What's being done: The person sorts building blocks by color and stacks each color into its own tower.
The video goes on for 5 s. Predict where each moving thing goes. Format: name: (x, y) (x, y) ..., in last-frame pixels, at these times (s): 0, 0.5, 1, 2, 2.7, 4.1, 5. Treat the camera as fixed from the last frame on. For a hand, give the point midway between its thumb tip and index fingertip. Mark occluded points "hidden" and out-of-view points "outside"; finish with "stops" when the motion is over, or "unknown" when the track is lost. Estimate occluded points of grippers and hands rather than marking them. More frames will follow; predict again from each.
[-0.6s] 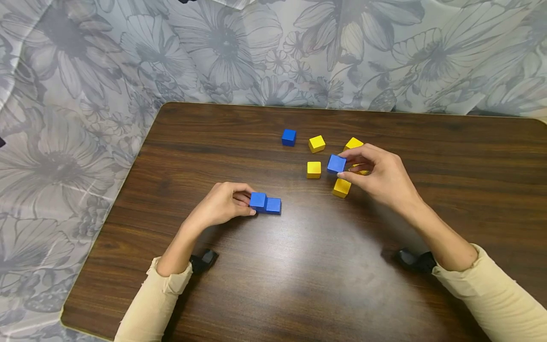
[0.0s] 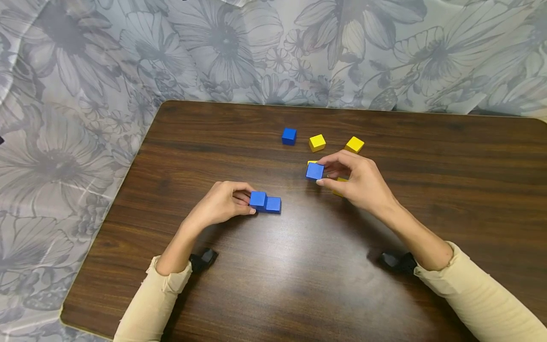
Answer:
blue cube: (315, 172) (299, 182) (283, 193) (273, 199) stops
right hand: (327, 174) (311, 185) (295, 195) (283, 201) (284, 203) (283, 202) (292, 163)

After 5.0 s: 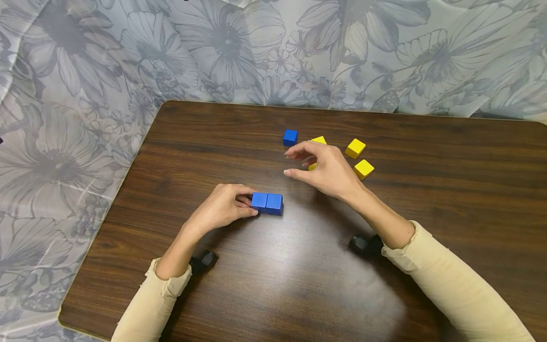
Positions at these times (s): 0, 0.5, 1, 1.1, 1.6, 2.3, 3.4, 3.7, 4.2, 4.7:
blue cube: (291, 138) (291, 138) (291, 138) (291, 138) (290, 137) (291, 138) (287, 142) (282, 148) (277, 161) (273, 174)
right hand: (294, 165) (302, 143) (302, 133) (301, 132) (300, 134) (302, 138) (297, 142) (294, 149) (289, 162) (285, 175)

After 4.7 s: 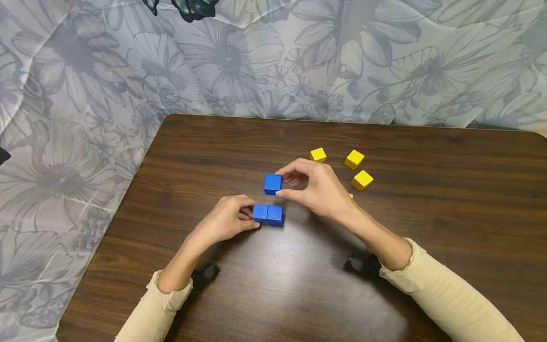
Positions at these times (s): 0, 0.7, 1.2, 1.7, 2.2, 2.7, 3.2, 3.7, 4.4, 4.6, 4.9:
blue cube: (273, 184) (269, 196) (266, 203) (265, 208) stops
right hand: (284, 186) (280, 199) (278, 206) (278, 211) (278, 212) (278, 211) (284, 211) (300, 203) (330, 192) (338, 192) (347, 190)

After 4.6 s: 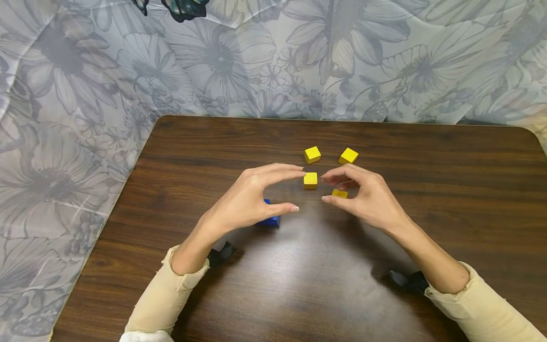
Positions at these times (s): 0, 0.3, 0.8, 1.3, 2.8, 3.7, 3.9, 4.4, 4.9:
yellow cube: (339, 196) (339, 196) (339, 196) (339, 196) (345, 201) (340, 217) (338, 220) stops
left hand: (309, 193) (324, 195) (340, 194) (352, 198) (350, 202) (343, 217) (340, 221) stops
right hand: (332, 190) (341, 188) (356, 189) (360, 192) (357, 205) (352, 222) (351, 226) stops

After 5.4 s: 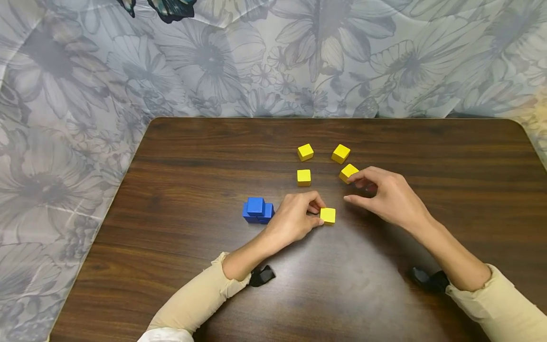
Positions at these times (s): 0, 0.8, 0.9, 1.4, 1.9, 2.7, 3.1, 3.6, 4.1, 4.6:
yellow cube: (349, 174) (349, 173) (349, 173) (349, 175) (350, 187) (344, 207) (342, 212) stops
right hand: (356, 193) (358, 174) (358, 173) (359, 175) (359, 188) (357, 211) (354, 214) (351, 217) (352, 219) (348, 215)

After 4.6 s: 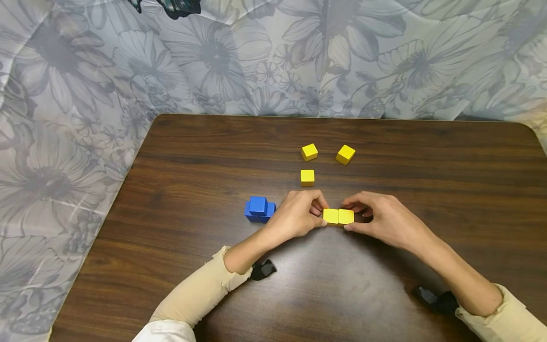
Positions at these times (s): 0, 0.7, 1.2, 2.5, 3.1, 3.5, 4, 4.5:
yellow cube: (345, 155) (345, 155) (345, 155) (345, 157) (347, 171) (345, 186) (344, 195) (338, 206)
right hand: (352, 216) (361, 171) (359, 156) (355, 156) (357, 171) (356, 187) (355, 197) (351, 208)

